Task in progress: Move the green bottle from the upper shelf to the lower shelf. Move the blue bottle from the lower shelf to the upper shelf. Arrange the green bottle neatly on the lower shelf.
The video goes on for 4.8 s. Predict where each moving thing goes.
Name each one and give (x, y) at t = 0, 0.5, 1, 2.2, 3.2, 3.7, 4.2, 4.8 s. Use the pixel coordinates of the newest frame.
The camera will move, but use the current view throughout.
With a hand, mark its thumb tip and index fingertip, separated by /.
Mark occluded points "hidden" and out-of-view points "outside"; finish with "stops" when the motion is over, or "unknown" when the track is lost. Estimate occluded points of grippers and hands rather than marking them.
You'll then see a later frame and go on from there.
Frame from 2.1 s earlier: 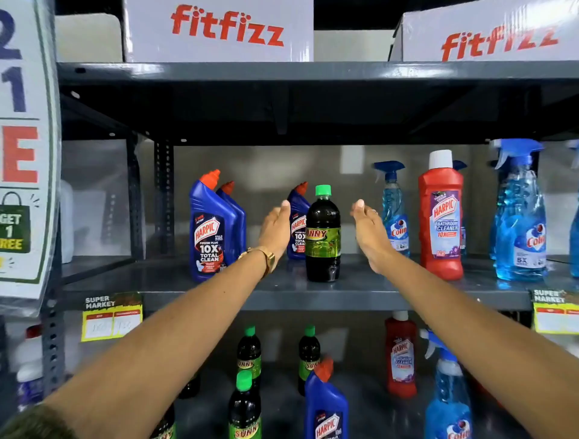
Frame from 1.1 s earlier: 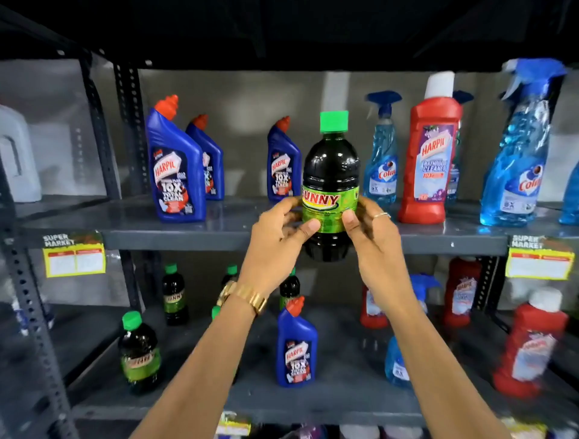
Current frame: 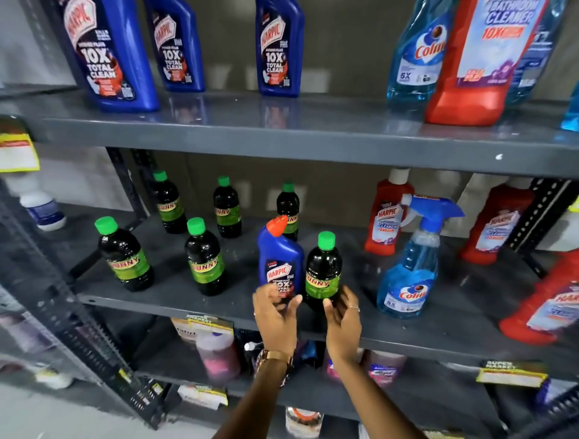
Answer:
dark Sunny bottle with green cap and label: (323, 272) (322, 276) (322, 276) (322, 276) (290, 266) (272, 268) stops
blue Harpic bottle with orange cap: (280, 263) (271, 276) (244, 185) (259, 24) (261, 42) stops
left hand: (300, 297)/(281, 287) (266, 304)/(261, 282) (215, 233)/(222, 192) (245, 57)/(222, 10) (280, 284)/(281, 275) (260, 285)/(260, 274) (247, 289)/(239, 272) (397, 296)/(384, 274)
right hand: (326, 302)/(337, 290) (278, 299)/(294, 286) (248, 234)/(269, 213) (268, 48)/(300, 30) (287, 286)/(300, 268) (271, 287)/(284, 267) (287, 292)/(304, 275) (414, 298)/(435, 283)

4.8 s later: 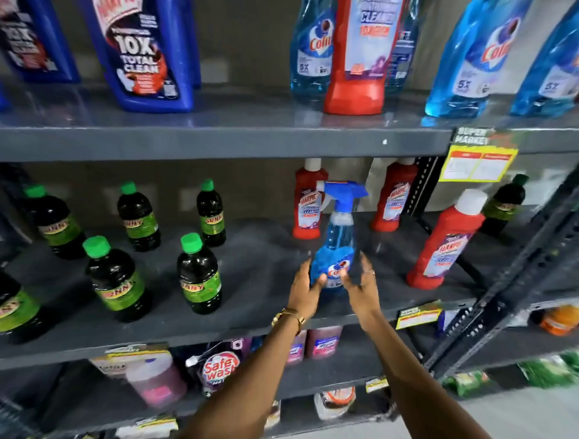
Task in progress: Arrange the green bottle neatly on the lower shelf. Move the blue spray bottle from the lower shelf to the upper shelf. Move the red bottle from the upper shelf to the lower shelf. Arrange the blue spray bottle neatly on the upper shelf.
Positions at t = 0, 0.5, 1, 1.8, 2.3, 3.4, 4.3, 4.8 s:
blue Colin spray bottle: (336, 243) (333, 243) outside outside (266, 1) stops
red Harpic bottle with white cap: (365, 41) (365, 41) (365, 41) (365, 41) outside (337, 251) (335, 249) (352, 260)
left hand: (327, 274)/(313, 257) (324, 292)/(316, 278) (305, 35)/(288, 13) (284, 25)/outside (366, 36)/outside (324, 280)/(325, 262) (331, 271)/(322, 257) (332, 252)/(333, 221)
right hand: (341, 273)/(356, 255) (346, 289)/(347, 278) (343, 34)/(343, 15) (341, 25)/(339, 31) (381, 5)/(380, 21) (339, 271)/(346, 262) (335, 268)/(344, 256) (367, 260)/(375, 229)

